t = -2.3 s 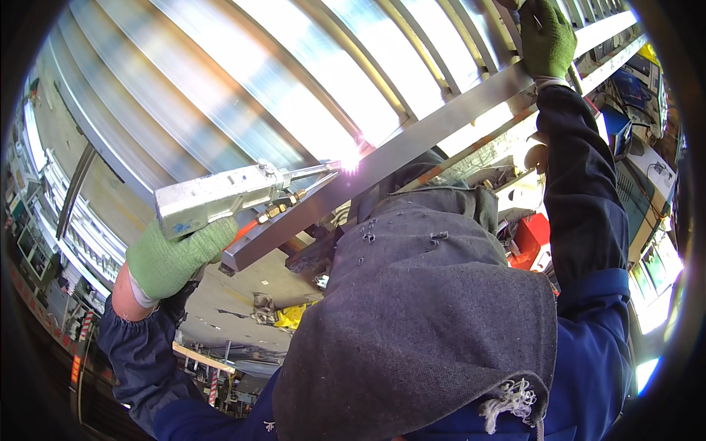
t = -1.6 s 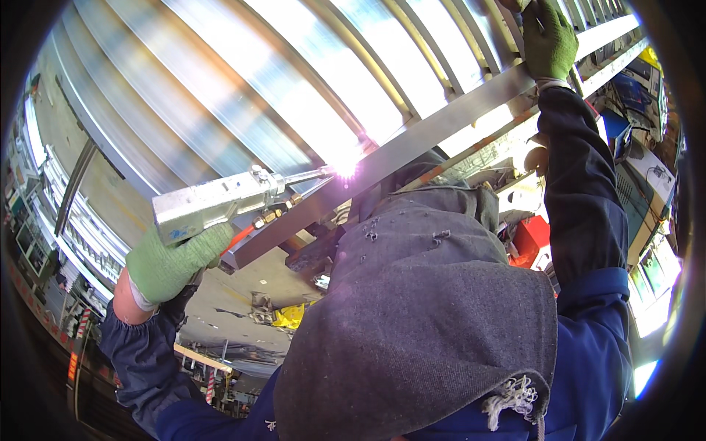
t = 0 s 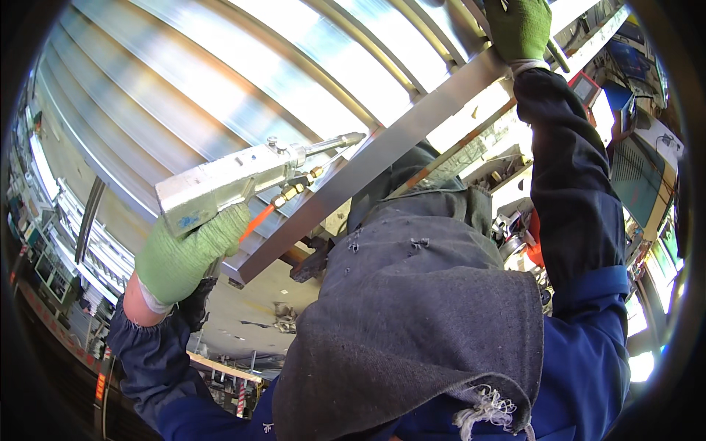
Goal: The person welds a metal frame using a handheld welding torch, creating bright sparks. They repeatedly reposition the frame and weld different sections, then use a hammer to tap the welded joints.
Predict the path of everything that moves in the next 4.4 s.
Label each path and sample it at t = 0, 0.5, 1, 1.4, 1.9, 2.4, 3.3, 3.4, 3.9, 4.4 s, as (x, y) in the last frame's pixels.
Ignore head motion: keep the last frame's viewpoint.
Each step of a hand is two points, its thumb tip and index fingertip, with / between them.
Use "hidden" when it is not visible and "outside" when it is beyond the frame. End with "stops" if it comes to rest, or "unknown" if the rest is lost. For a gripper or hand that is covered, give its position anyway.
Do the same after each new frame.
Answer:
silver handheld welding torch: (234, 178) (240, 169) (241, 168) (241, 169) (237, 173) (235, 180) (228, 194) (227, 195) (224, 207) (207, 328)
rusty short-handled hammer: (505, 6) hidden hidden hidden hidden (505, 7) (504, 5) (503, 4) outside outside
left hand: (239, 211)/(238, 210) (244, 198)/(244, 204) (240, 199)/(241, 204) (236, 198)/(239, 203) (235, 202)/(238, 210) (241, 210)/(239, 214) (230, 230)/(227, 230) (228, 233)/(226, 233) (229, 243)/(227, 239) (220, 348)/(215, 337)

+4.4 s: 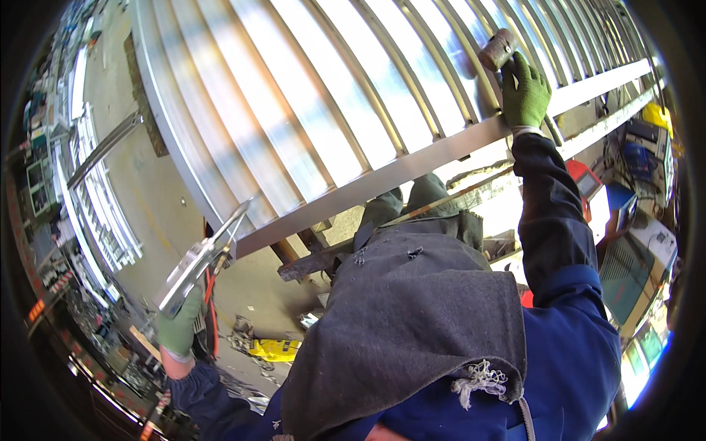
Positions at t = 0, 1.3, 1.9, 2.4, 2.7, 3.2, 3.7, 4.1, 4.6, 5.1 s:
silver handheld welding torch: (194, 267) (219, 234) (241, 220) (238, 224) (203, 236) (321, 91) (351, 98) (350, 100) (348, 101) (343, 105)
rusty short-handled hammer: (509, 64) (493, 72) (411, 186) (426, 147) (526, 56) (531, 70) hidden hidden hidden hidden
left hand: (199, 289)/(196, 280) (232, 241)/(245, 236) (254, 223)/(263, 223) (249, 233)/(261, 227) (206, 254)/(219, 246) (312, 105)/(304, 116) (346, 114)/(337, 123) (346, 117)/(337, 126) (343, 118)/(336, 129) (337, 122)/(330, 133)
right hand: (507, 66)/(514, 55) (499, 85)/(496, 62) (424, 190)/(407, 164) (443, 152)/(431, 124) (528, 68)/(526, 51) (541, 70)/(546, 59) (541, 67)/(548, 57) (539, 77)/(547, 63) (545, 75)/(550, 62) (543, 72)/(550, 59)

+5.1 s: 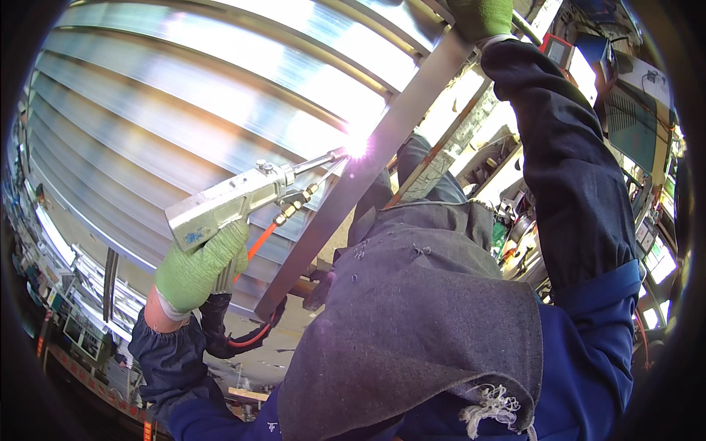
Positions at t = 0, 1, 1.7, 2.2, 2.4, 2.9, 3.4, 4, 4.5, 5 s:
silver handheld welding torch: (234, 197) (232, 218) (230, 229) (230, 238) (227, 247) (241, 209) (264, 167) (264, 162) (263, 163) (260, 168)
left hand: (239, 229)/(244, 229) (237, 248)/(242, 248) (236, 259)/(241, 259) (234, 267)/(241, 267) (233, 273)/(239, 274) (248, 245)/(249, 234) (271, 197)/(275, 196) (268, 192)/(272, 194) (270, 193)/(274, 196) (267, 201)/(270, 201)

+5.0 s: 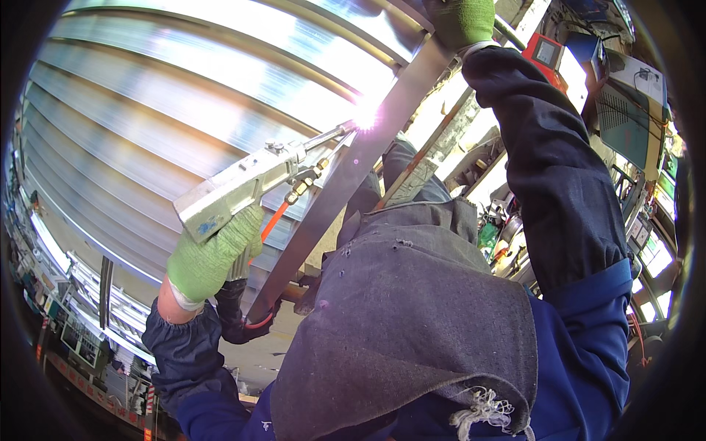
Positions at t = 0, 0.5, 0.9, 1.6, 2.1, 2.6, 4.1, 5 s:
silver handheld welding torch: (244, 184) (241, 191) (239, 200) (238, 210) (237, 217) (236, 235) (263, 330) (253, 270)
left hand: (250, 216)/(254, 214) (249, 222)/(253, 218) (247, 229)/(252, 226) (250, 240)/(251, 240) (244, 248)/(249, 247) (241, 262)/(245, 261) (291, 311)/(278, 315) (273, 249)/(262, 273)

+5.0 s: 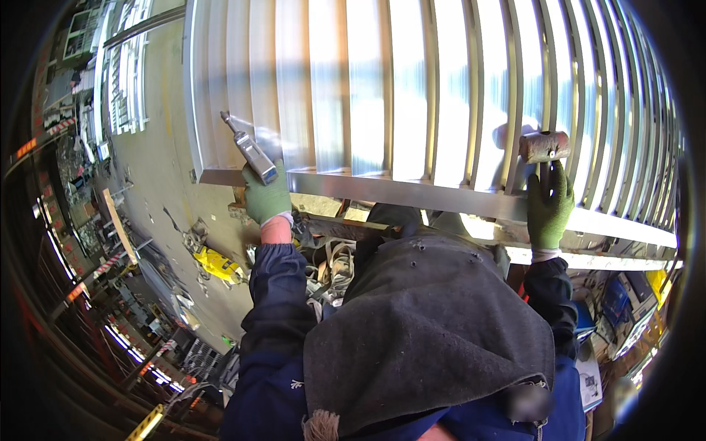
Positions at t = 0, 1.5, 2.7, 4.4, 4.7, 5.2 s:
silver handheld welding torch: (253, 155) (257, 139) (255, 140) (396, 123) stops
rusty short-handled hammer: (545, 161) (453, 181) (601, 155) hidden hidden hidden
left hand: (280, 162)/(254, 163) (275, 151)/(265, 151) (266, 147)/(259, 149) (379, 146)/(369, 148) (382, 149)/(369, 151) (373, 146)/(366, 146)
right hand: (539, 178)/(545, 164) (469, 197)/(463, 177) (594, 170)/(606, 163) (597, 187)/(617, 183) (596, 188)/(616, 185) (602, 176)/(621, 178)

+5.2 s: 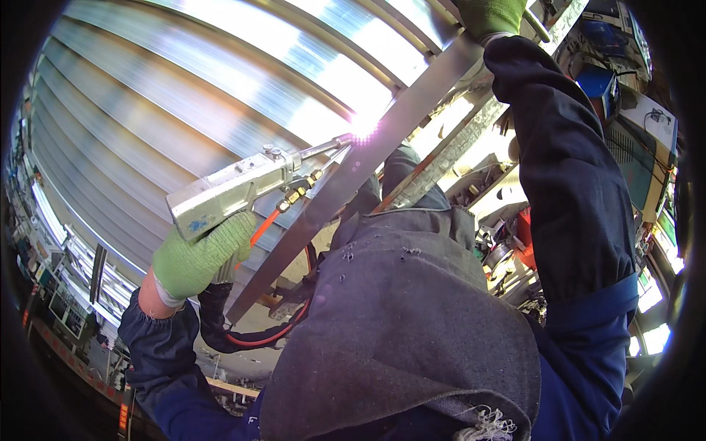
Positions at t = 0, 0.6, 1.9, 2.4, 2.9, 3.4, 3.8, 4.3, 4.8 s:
silver handheld welding torch: (237, 185) (234, 191) (230, 210) (230, 219) (229, 227) (227, 247) (219, 321) (309, 314) (234, 416)
left hand: (242, 224)/(248, 221) (239, 232)/(245, 223) (236, 248)/(241, 242) (232, 258)/(238, 250) (239, 265)/(241, 263) (237, 281)/(238, 270) (248, 346)/(234, 304) (346, 327)/(320, 305) (267, 440)/(254, 405)

